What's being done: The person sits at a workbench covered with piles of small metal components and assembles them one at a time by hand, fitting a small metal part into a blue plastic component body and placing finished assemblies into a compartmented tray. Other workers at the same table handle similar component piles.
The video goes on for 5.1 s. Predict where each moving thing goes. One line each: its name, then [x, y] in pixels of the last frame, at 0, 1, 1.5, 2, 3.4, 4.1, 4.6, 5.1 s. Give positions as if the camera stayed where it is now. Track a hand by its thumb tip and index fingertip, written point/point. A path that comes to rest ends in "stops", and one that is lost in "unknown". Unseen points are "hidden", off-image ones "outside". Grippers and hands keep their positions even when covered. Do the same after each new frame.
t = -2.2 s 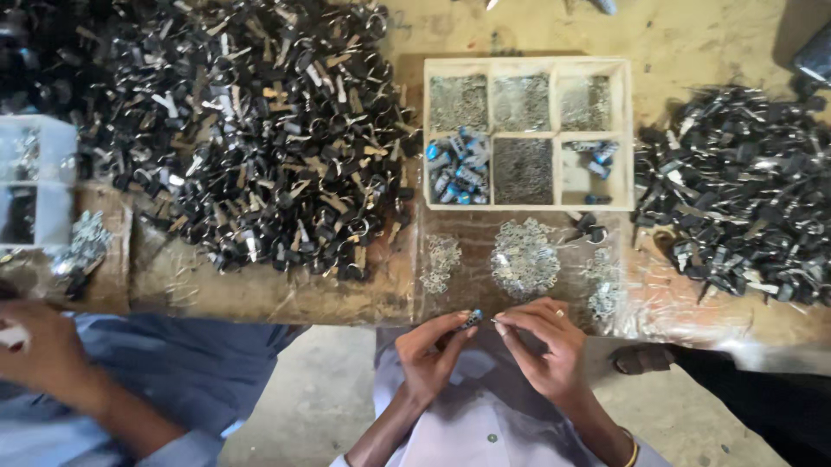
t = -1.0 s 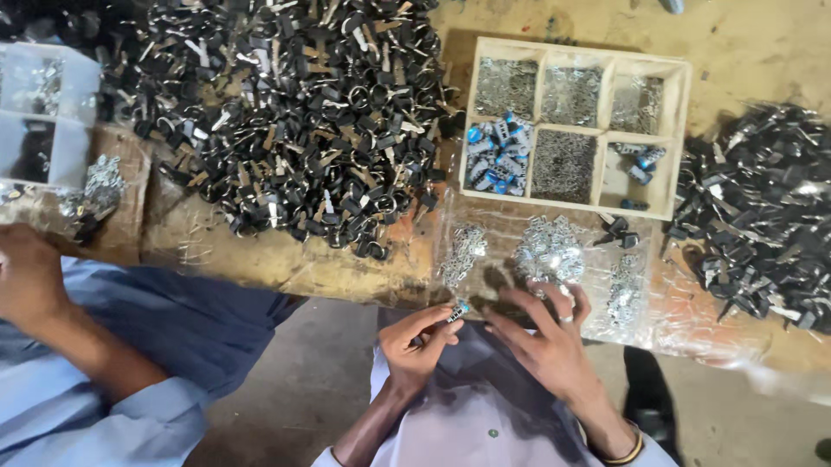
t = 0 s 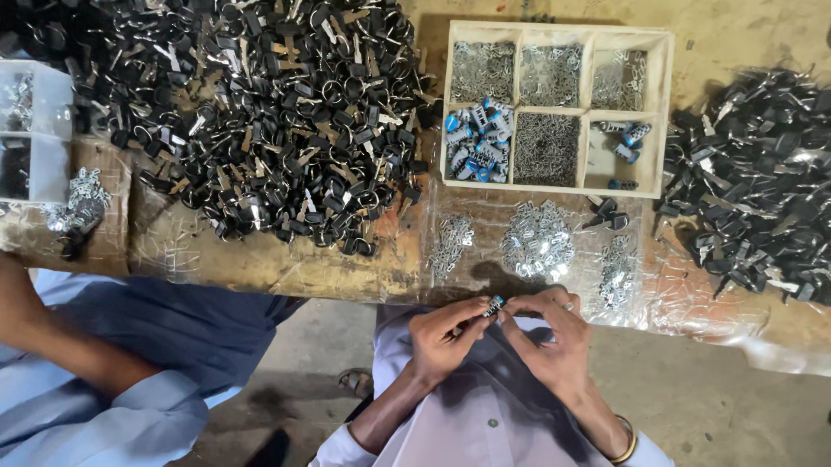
blue-capped lock cylinder: [493, 306] [498, 301] [494, 310] [505, 302] [491, 305] [467, 313] [446, 314] [502, 318]
left hand: [486, 319]/[483, 302] [491, 316]/[486, 298] [490, 324]/[485, 306] [494, 316]/[494, 303] [485, 318]/[480, 304] [454, 326]/[453, 313] [439, 329]/[434, 315] [494, 331]/[493, 314]
right hand: [506, 318]/[511, 305] [578, 333]/[578, 311] [526, 327]/[525, 316] [514, 320]/[517, 305] [514, 315]/[514, 306] [477, 323]/[482, 305] [486, 338]/[481, 325] [519, 333]/[520, 318]

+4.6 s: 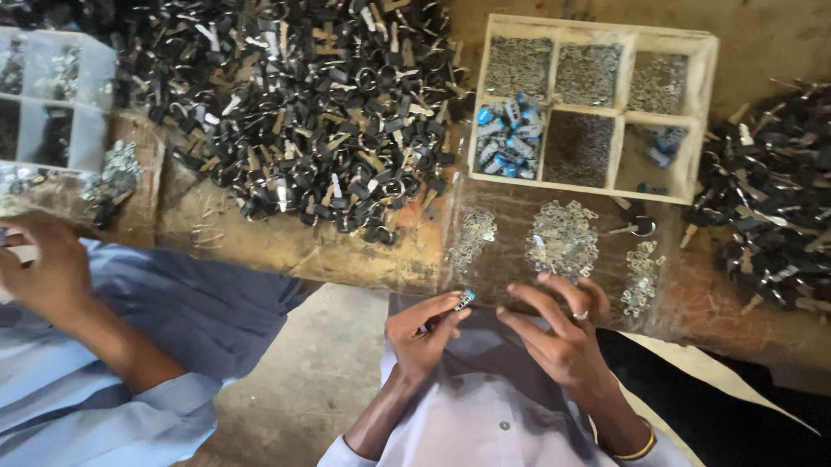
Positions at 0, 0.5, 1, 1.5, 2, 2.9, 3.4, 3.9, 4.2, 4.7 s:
blue-capped lock cylinder: [465, 300] [522, 307] [522, 312] [518, 306] [520, 303] [526, 331] [553, 344] [562, 376] hidden hidden
black-headed keys on ring: [636, 219] [636, 219] [636, 219] [636, 219] [636, 219] [646, 283] [593, 318] [574, 334] hidden hidden
left hand: [457, 314]/[454, 299] [512, 320]/[513, 303] [513, 321]/[511, 307] [513, 319]/[507, 303] [505, 318]/[510, 303] [513, 328]/[523, 319] [540, 335]/[560, 328] [565, 368]/[574, 359] [557, 381]/[544, 380] [539, 343]/[533, 326]
right hand: [506, 324]/[502, 310] [540, 321]/[542, 305] [545, 323]/[556, 299] [558, 321]/[567, 314] [526, 321]/[537, 309] [674, 301]/[699, 280] [588, 344]/[592, 325] [563, 372]/[566, 358] [717, 358]/[692, 340] [805, 273]/outside

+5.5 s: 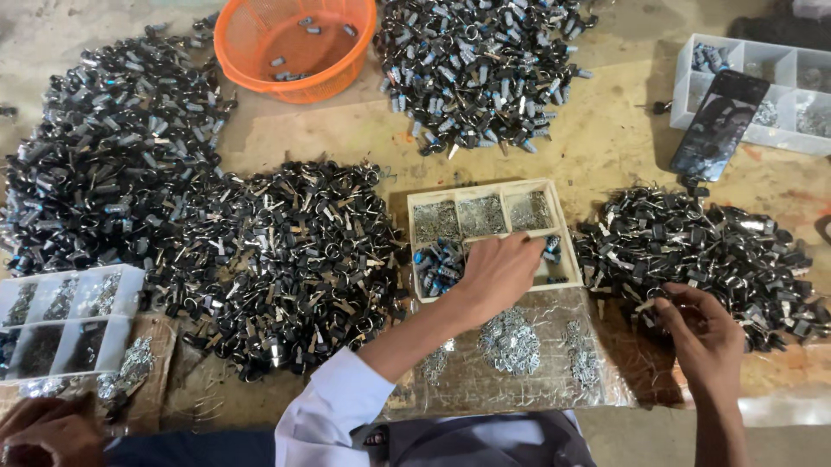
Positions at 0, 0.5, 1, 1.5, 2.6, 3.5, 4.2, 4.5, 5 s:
blue-capped lock cylinder: hidden hidden [545, 229] [448, 233] [460, 222] [455, 216] [458, 217] [459, 219] [447, 214]
black-headed keys on ring: [656, 309] [652, 305] [621, 302] [543, 277] hidden hidden hidden hidden hidden
left hand: [533, 257]/[527, 255] [552, 228]/[569, 219] [542, 237]/[556, 217] [452, 241]/[456, 223] [459, 232]/[457, 218] [454, 226]/[449, 212] [460, 224]/[454, 210] [460, 226]/[455, 213] [447, 223]/[441, 210]
right hand: [658, 294]/[666, 275] [656, 304]/[660, 281] [614, 307]/[611, 294] [548, 292]/[541, 273] [482, 233]/[483, 226] [477, 212]/[479, 203] [472, 216]/[464, 208] [472, 217]/[463, 207] [463, 216]/[455, 208]

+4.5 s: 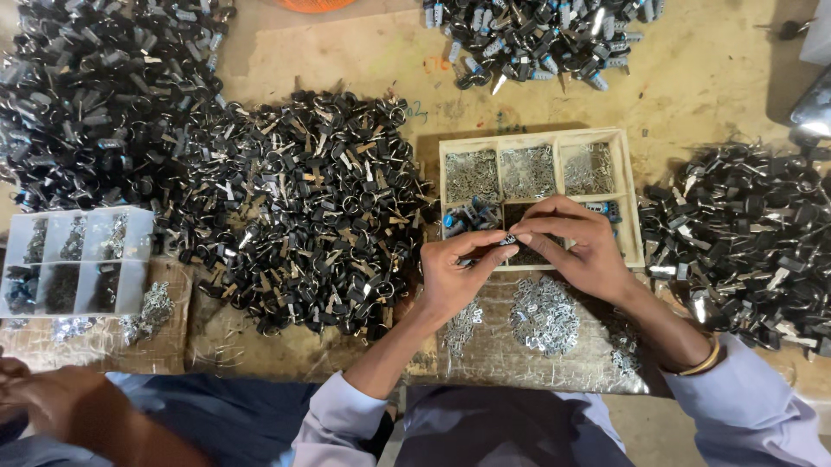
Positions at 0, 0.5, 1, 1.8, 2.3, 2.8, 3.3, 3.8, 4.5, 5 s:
blue-capped lock cylinder: [508, 240] [493, 233] [503, 230] [499, 228] [502, 226] [506, 223] [505, 227] [510, 226] [509, 223] [512, 230]
left hand: [507, 249]/[502, 231] [491, 245]/[485, 227] [495, 241]/[492, 224] [500, 235]/[494, 218] [494, 237]/[490, 223] [494, 234]/[494, 215] [500, 235]/[496, 219] [500, 238]/[495, 225] [498, 234]/[496, 223] [502, 240]/[499, 229]
right hand: [525, 241]/[515, 228] [513, 237]/[503, 228] [527, 232]/[512, 212] [512, 229]/[501, 219] [525, 218]/[519, 207] [531, 213]/[533, 202] [520, 223]/[511, 212] [529, 221]/[518, 205] [531, 207]/[536, 196] [526, 228]/[520, 220]

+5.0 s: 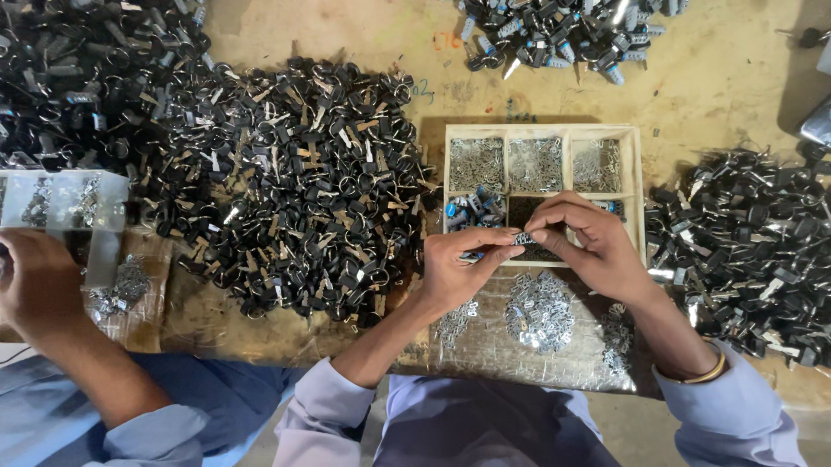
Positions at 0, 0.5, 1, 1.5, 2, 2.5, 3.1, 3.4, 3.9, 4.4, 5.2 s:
blue-capped lock cylinder: [522, 239] [517, 240] [520, 240] [525, 244] [521, 258] [474, 351] [459, 406] [501, 419] [509, 414] [502, 417] [510, 415]
left hand: [511, 248]/[509, 236] [509, 250]/[507, 238] [509, 250]/[509, 240] [516, 254]/[515, 248] [510, 267]/[506, 256] [466, 361]/[455, 353] [457, 421]/[449, 402] [494, 429]/[488, 415] [505, 428]/[500, 411] [494, 431]/[491, 417] [508, 428]/[501, 411]
right hand: [538, 238]/[532, 229] [536, 244]/[529, 229] [538, 242]/[530, 228] [548, 230]/[543, 213] [617, 310]/[616, 297] [512, 406]/[523, 380] [510, 442]/[498, 419] [544, 409]/[549, 407] [526, 428]/[532, 416] [531, 425]/[533, 403] [540, 430]/[531, 414]

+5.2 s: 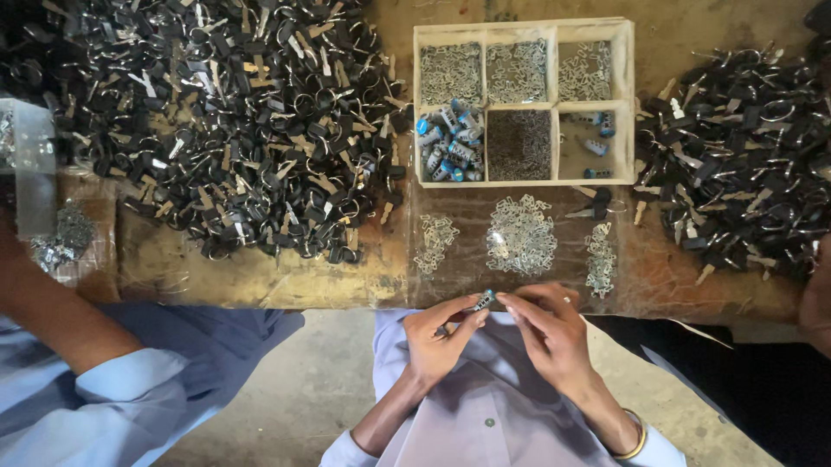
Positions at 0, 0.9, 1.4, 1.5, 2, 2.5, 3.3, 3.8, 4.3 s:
blue-capped lock cylinder: [483, 301] [508, 313] [496, 303] [493, 303] [493, 300] [496, 301] [493, 299] [484, 300] [482, 298]
left hand: [481, 314]/[474, 297] [500, 326]/[496, 311] [488, 319]/[484, 301] [488, 317]/[483, 299] [487, 315]/[482, 296] [491, 318]/[486, 300] [484, 313]/[480, 297] [480, 315]/[474, 298] [478, 314]/[471, 296]
right hand: [513, 310]/[504, 293] [545, 299]/[545, 278] [571, 285]/[591, 254] [564, 293]/[578, 264] [567, 319]/[567, 302] [518, 311]/[523, 299] [575, 279]/[585, 270] [567, 307]/[595, 269] [569, 321]/[568, 302]

